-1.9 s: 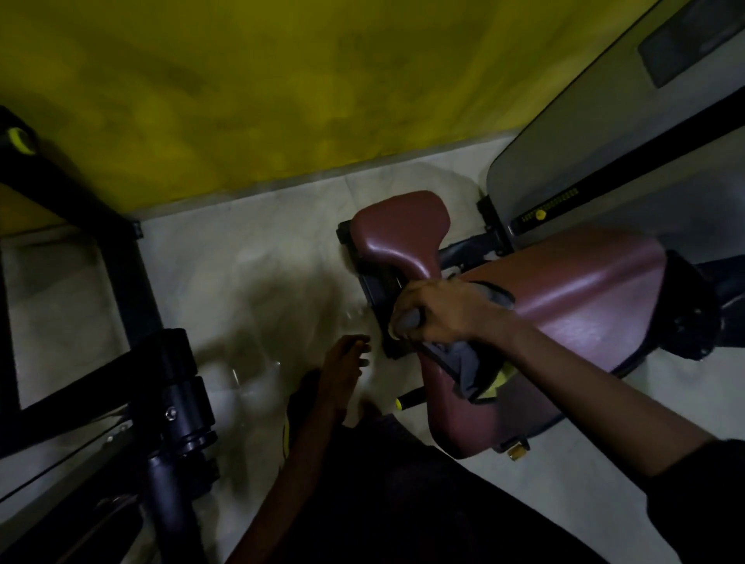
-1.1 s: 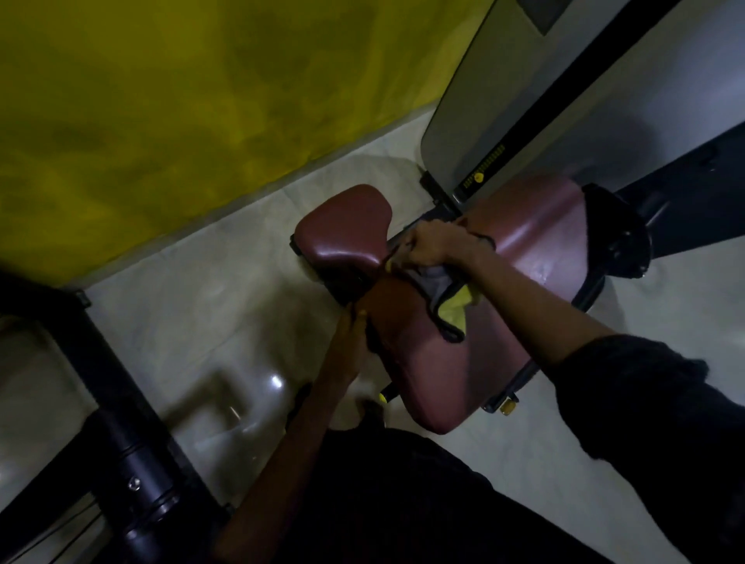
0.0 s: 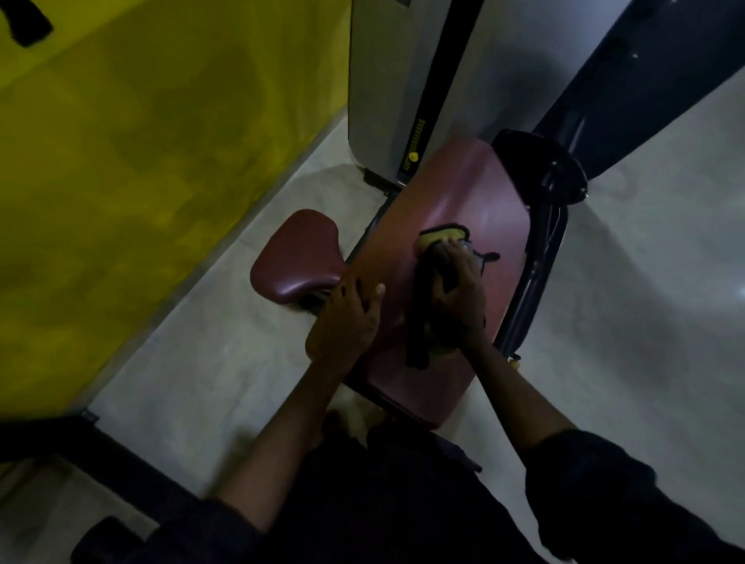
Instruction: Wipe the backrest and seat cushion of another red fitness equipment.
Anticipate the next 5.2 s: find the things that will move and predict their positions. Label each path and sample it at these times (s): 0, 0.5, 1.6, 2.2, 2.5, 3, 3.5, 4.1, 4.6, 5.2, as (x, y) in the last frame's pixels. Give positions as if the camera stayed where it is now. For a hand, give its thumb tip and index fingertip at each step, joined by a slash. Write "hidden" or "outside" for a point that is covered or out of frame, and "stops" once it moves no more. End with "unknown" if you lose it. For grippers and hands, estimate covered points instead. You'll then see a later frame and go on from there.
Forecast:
gray and yellow cleaning cloth: (440, 291) (453, 312) (494, 277) (497, 292) (495, 319) (499, 289) (509, 265) (497, 233) (466, 198) (470, 191)
left hand: (382, 285)/(356, 277) (394, 278)/(380, 251) (426, 273)/(392, 252) (480, 270)/(471, 247) (485, 268)/(480, 248) (474, 254)/(467, 225) (432, 251)/(403, 230) (415, 248)/(396, 235) (413, 243)/(396, 231) (422, 223)/(398, 232)
right hand: (434, 272)/(446, 243) (443, 305)/(457, 274) (496, 257)/(510, 247) (506, 274)/(525, 270) (502, 297)/(515, 290) (511, 271)/(519, 262) (495, 250)/(499, 229) (477, 220)/(478, 196) (454, 174)/(448, 161) (470, 168)/(468, 151)

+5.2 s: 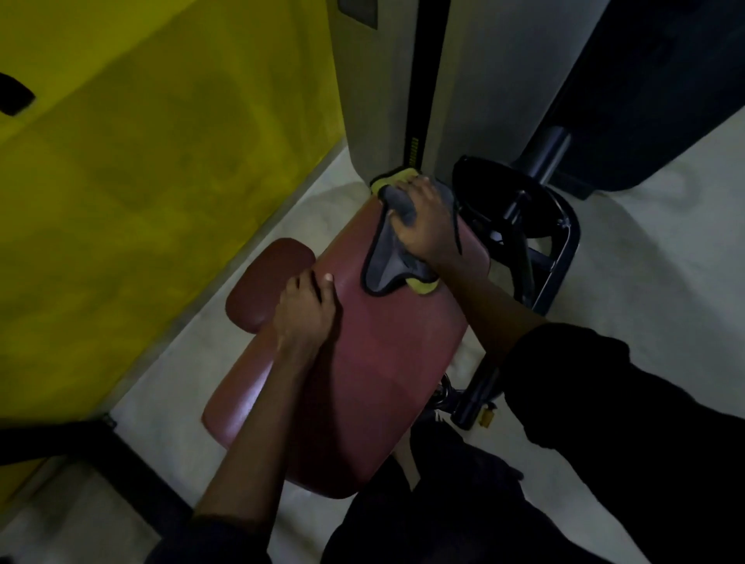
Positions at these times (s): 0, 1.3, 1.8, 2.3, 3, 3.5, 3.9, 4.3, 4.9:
gray and yellow cleaning cloth: (402, 233) (448, 253) (408, 220) (371, 237) (347, 258) (360, 237) (371, 218) (381, 200) (401, 201)
left hand: (326, 275)/(312, 281) (348, 250)/(327, 267) (325, 259)/(318, 264) (268, 319)/(267, 312) (268, 310)/(266, 302) (296, 274)/(296, 279) (331, 258)/(312, 264) (346, 253)/(326, 250) (356, 252)/(327, 249)
right hand: (396, 209)/(400, 189) (460, 222)/(465, 222) (390, 193)/(389, 186) (336, 225)/(344, 214) (313, 254)/(311, 254) unknown

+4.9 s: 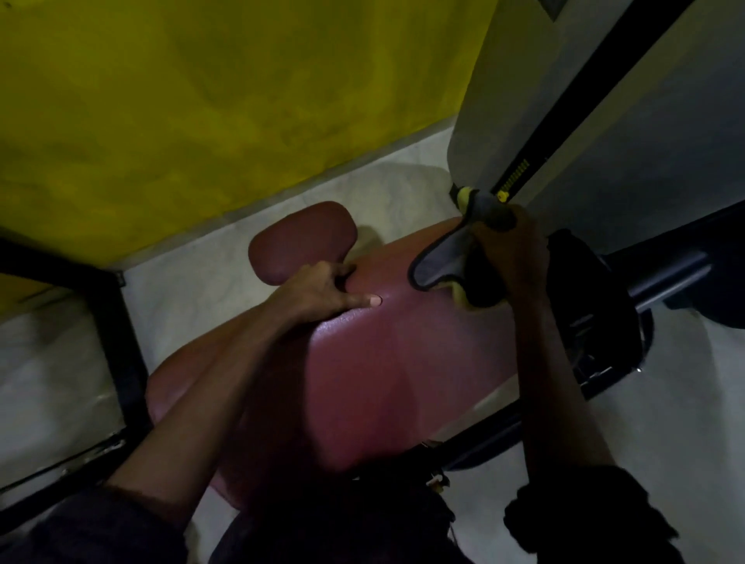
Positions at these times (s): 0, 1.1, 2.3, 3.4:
gray and yellow cleaning cloth: (466, 252) (266, 372) (190, 454) (248, 505)
left hand: (382, 297)/(358, 265) (191, 343)/(204, 354) (113, 332)/(186, 354) (172, 409)/(196, 399)
right hand: (474, 227)/(491, 216) (236, 348)/(250, 323) (165, 448)/(161, 419) (229, 508)/(208, 486)

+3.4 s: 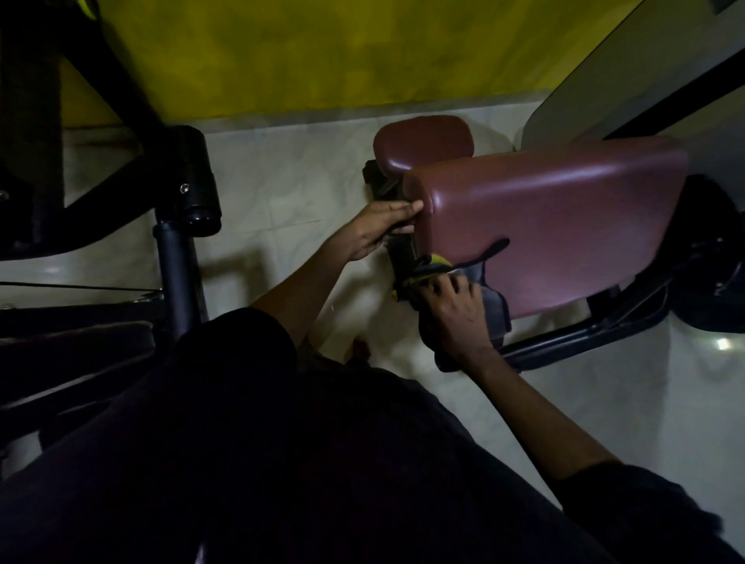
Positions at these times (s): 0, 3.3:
gray and yellow cleaning cloth: (460, 305) (490, 175)
left hand: (420, 210)/(426, 213) (426, 182)/(426, 201)
right hand: (432, 310)/(421, 287) (453, 144)/(465, 153)

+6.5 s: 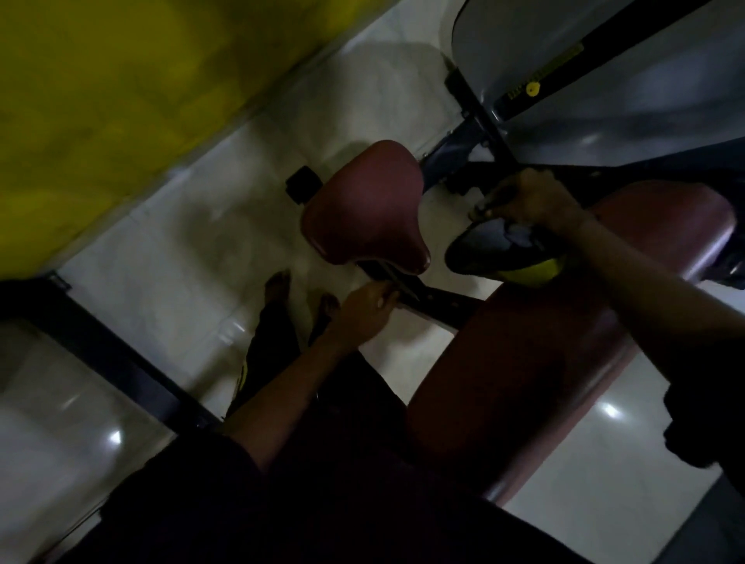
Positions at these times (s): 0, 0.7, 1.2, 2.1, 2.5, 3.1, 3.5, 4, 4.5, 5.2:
gray and yellow cleaning cloth: (506, 247) (386, 216) (378, 193) (346, 256) (385, 250) (391, 190) (389, 190) (395, 198) (391, 229) (396, 253)
left hand: (394, 295)/(394, 287) (299, 215)/(311, 216) (268, 212)/(299, 219) (265, 187)/(302, 202) (316, 210)/(316, 205) (327, 219)/(316, 197) (337, 208)/(321, 185) (341, 212)/(322, 189) (340, 205)/(323, 182) (338, 206)/(322, 182)
right hand: (478, 211)/(490, 201) (371, 196)/(389, 180) (354, 173)/(363, 153) (333, 273)/(316, 251) (370, 234)/(365, 214) (369, 167)/(376, 150) (380, 160)/(388, 148) (397, 157)/(413, 154) (404, 209)/(421, 202) (424, 228)/(429, 235)

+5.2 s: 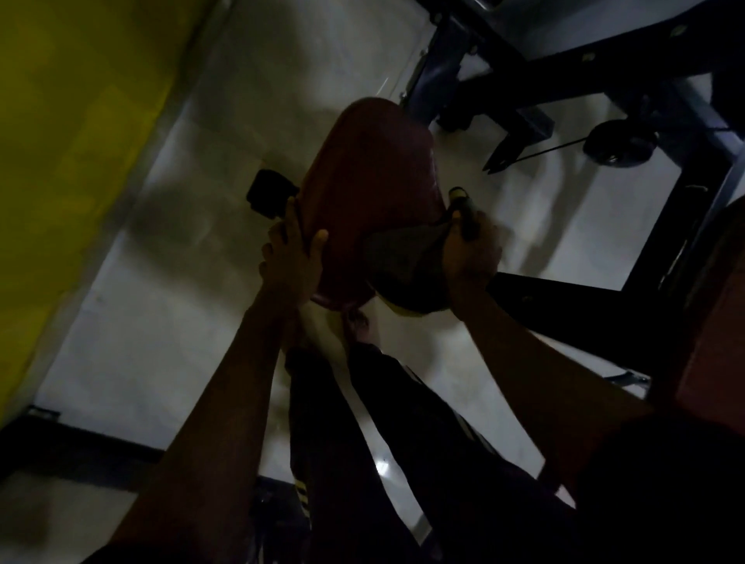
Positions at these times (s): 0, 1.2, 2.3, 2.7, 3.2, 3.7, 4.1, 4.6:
gray and yellow cleaning cloth: (425, 262) (318, 345) (324, 280) (345, 253) (373, 205) (384, 185) (401, 190) (408, 215)
left hand: (322, 231)/(286, 202) (282, 249)/(278, 230) (245, 289)/(285, 282) (290, 280)/(281, 270) (294, 269)/(279, 230) (321, 211)/(302, 191) stops
right hand: (457, 214)/(463, 218) (342, 324)/(361, 309) (285, 286)/(278, 261) (292, 240)/(289, 221) (328, 165)/(329, 139) (354, 139)/(367, 115) (408, 134)/(420, 127) (437, 160)/(449, 166)

